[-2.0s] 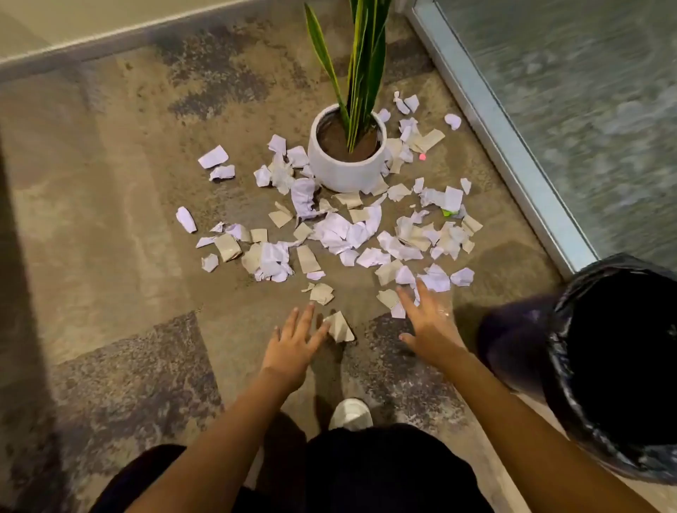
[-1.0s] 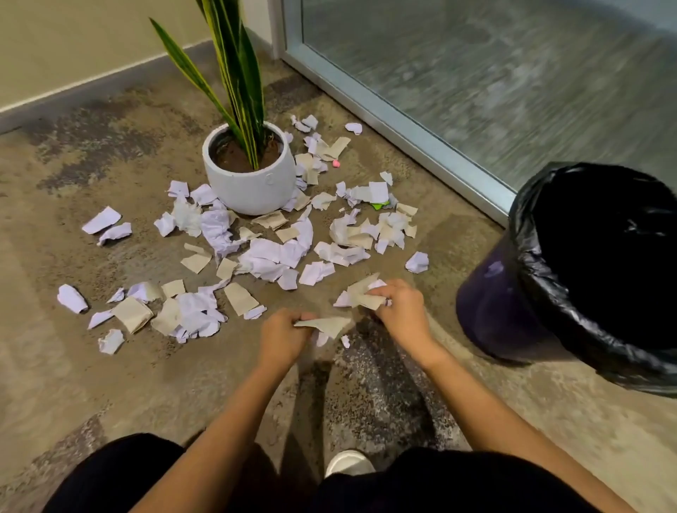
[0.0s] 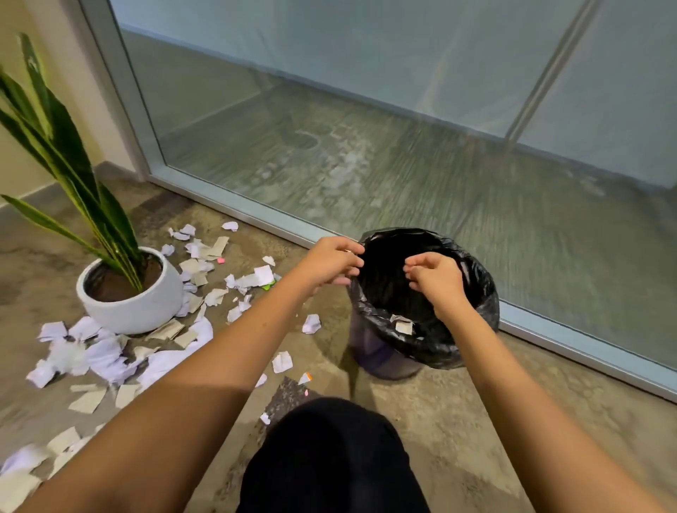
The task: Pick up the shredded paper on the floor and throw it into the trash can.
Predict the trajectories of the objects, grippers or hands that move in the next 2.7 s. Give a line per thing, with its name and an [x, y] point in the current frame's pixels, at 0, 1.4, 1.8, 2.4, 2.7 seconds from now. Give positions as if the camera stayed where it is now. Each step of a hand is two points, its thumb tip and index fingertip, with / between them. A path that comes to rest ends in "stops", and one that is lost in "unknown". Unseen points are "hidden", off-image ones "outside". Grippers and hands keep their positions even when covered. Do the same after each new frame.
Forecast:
bunch of mostly white paper scraps: [164, 365] [193, 358] [219, 376] [286, 284] [394, 250]
left hand: [357, 263]/[364, 254] [200, 383]/[180, 339] [195, 397]/[213, 379] [268, 295]/[278, 279] [382, 257]/[391, 241]
right hand: [415, 272]/[404, 265] [208, 359]/[219, 316] [248, 373]/[236, 370] [306, 290]/[294, 278] [404, 262]/[400, 251]

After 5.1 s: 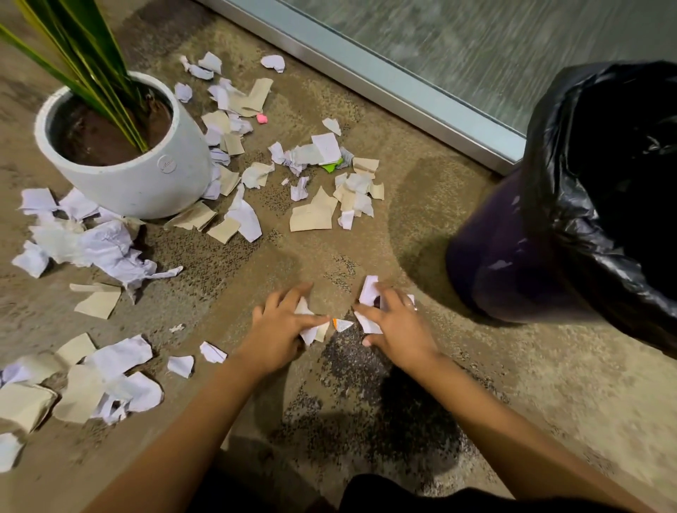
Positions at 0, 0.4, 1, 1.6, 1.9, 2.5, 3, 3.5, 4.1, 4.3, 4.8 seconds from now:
small handful of white and beige scraps: [311, 323] [313, 307] outside hidden hidden hidden hidden hidden hidden hidden hidden
small handful of white scraps: [370, 304] [384, 299] outside hidden hidden hidden hidden hidden hidden hidden hidden
bunch of little white scraps: hidden [289, 349] [289, 349] [289, 349] [289, 349] [289, 349] [277, 346] [260, 344] [286, 348] [317, 320] [400, 309]
left hand: [302, 340]/[329, 315] [331, 297]/[334, 292] outside [378, 210]/[391, 196] [270, 358]/[241, 315] [260, 342]/[261, 307] [270, 349]/[239, 317] [189, 332]/[187, 280] [216, 343]/[225, 334] [256, 333]/[261, 319] [320, 344]/[326, 347]
right hand: [370, 337]/[356, 305] [381, 302]/[378, 289] outside [544, 196]/[533, 188] [371, 308]/[376, 280] [343, 331]/[346, 297] [285, 376]/[315, 315] [281, 372]/[298, 298] [302, 354]/[293, 343] [325, 321]/[327, 309] [380, 295]/[385, 289]

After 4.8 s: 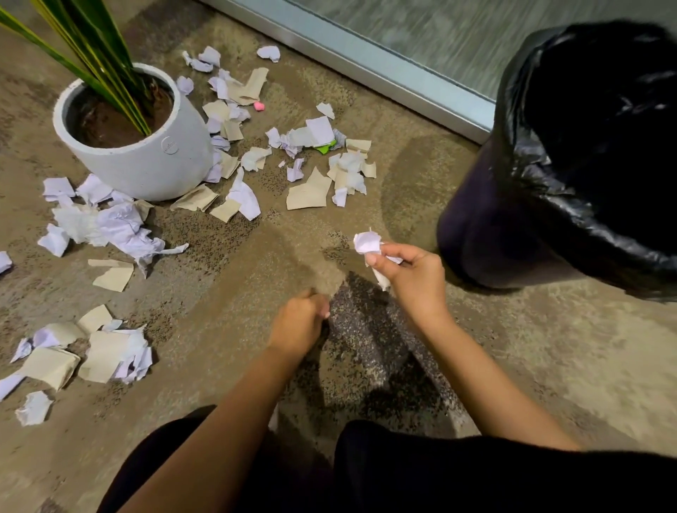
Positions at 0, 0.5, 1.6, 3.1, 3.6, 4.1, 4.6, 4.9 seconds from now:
bunch of little white scraps: [373, 252] outside hidden hidden hidden hidden hidden hidden
pile of beige and white paper pieces: [326, 185] [326, 185] [326, 185] [309, 231] [316, 232] [315, 235] [317, 233] [313, 227]
green and beige paper scraps: [325, 148] [325, 148] [325, 148] [281, 154] [276, 170] stops
left hand: [317, 311]/[323, 314] [545, 13]/[557, 0] [299, 252]/[274, 214] [260, 228]/[242, 204] [229, 211]/[203, 203] [204, 207]/[205, 212] [205, 213]/[203, 213] [287, 236]/[282, 230]
right hand: [367, 256]/[371, 250] [630, 31]/outside [359, 140]/[363, 126] [270, 195]/[279, 159] [313, 213]/[319, 189] [320, 227]/[325, 199] [326, 226]/[327, 201] [317, 216]/[341, 179]

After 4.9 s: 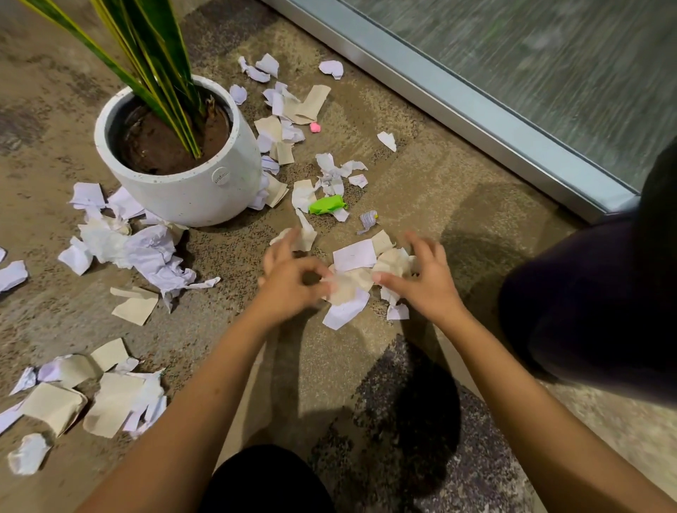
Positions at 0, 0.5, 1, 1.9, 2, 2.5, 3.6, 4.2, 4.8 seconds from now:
pile of beige and white paper pieces: [360, 275] [361, 295] [441, 262] outside stops
green and beige paper scraps: [327, 204] [327, 204] [327, 204] [327, 204] [327, 204] [327, 204] [325, 240] [421, 213] outside
few beige and white scraps: hidden hidden hidden [402, 307] [402, 307] [402, 307] [392, 335] [509, 255] outside
left hand: [336, 291]/[332, 285] [357, 315]/[354, 314] [439, 262]/[433, 258] outside outside [361, 329]/[362, 302] [326, 256]/[343, 244] [447, 171]/[452, 157] outside
right hand: [373, 274]/[403, 231] [366, 321]/[360, 284] [469, 263]/[460, 252] outside outside [410, 319]/[427, 271] [398, 339]/[390, 314] [501, 264]/[527, 236] outside

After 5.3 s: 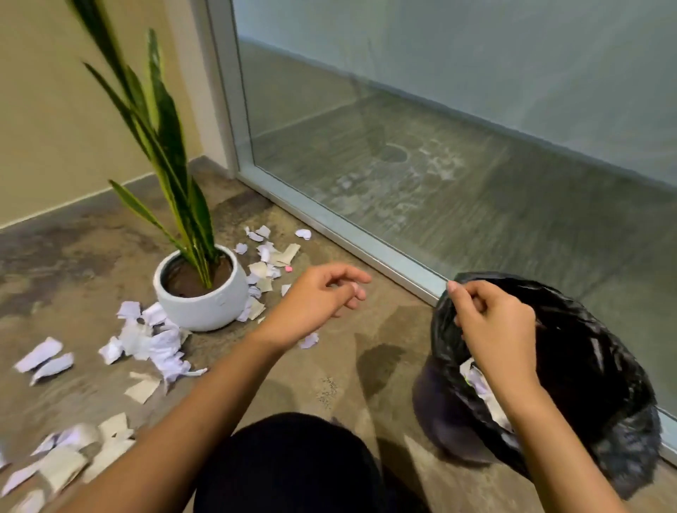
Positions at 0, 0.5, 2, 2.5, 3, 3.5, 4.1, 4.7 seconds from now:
large bunch of beige and white scraps: [74, 453] [74, 453] [90, 465] [98, 470] [96, 495] [41, 416] [501, 336] [519, 396]
left hand: [341, 293]/[357, 287] outside/[2, 478] [44, 475]/[9, 416] [73, 492]/[72, 433] [71, 494]/[72, 479] [40, 399]/[27, 383] [495, 322]/[494, 312] [486, 320]/[500, 325]
right hand: [443, 281]/[445, 303] [158, 340]/[159, 335] [112, 449]/[73, 391] [72, 476]/[78, 440] [110, 484]/[104, 473] [55, 413]/[59, 390] [498, 345]/[498, 323] [531, 339]/[525, 334]

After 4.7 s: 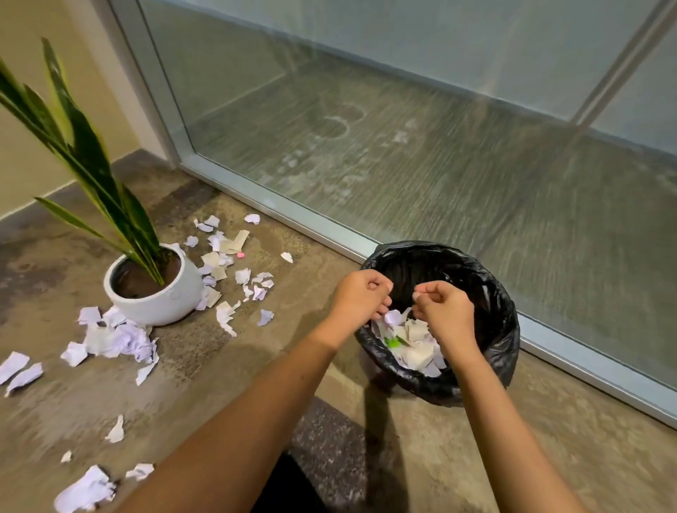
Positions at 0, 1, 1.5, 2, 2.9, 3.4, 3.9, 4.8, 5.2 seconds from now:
folded white paper scraps: [85, 490] [82, 484] [82, 493] outside [49, 457] [319, 286] [400, 317] hidden hidden
tiny white paper scraps: [139, 472] [139, 472] [139, 457] [112, 483] [136, 427] [352, 310] hidden hidden hidden
left hand: [384, 288]/[393, 291] [97, 491]/[64, 435] [82, 499]/[88, 487] [48, 508]/[47, 502] [58, 447]/[43, 458] [320, 276]/[308, 286] [392, 288]/[395, 287] [55, 412]/[42, 400] [30, 381]/outside
right hand: [422, 297]/[415, 294] [126, 498]/[109, 431] [136, 455]/[138, 457] [120, 475]/[107, 481] [133, 422]/[138, 416] [349, 291]/[347, 288] [442, 306]/[434, 299] [122, 379]/[124, 350] [128, 360]/[103, 345]

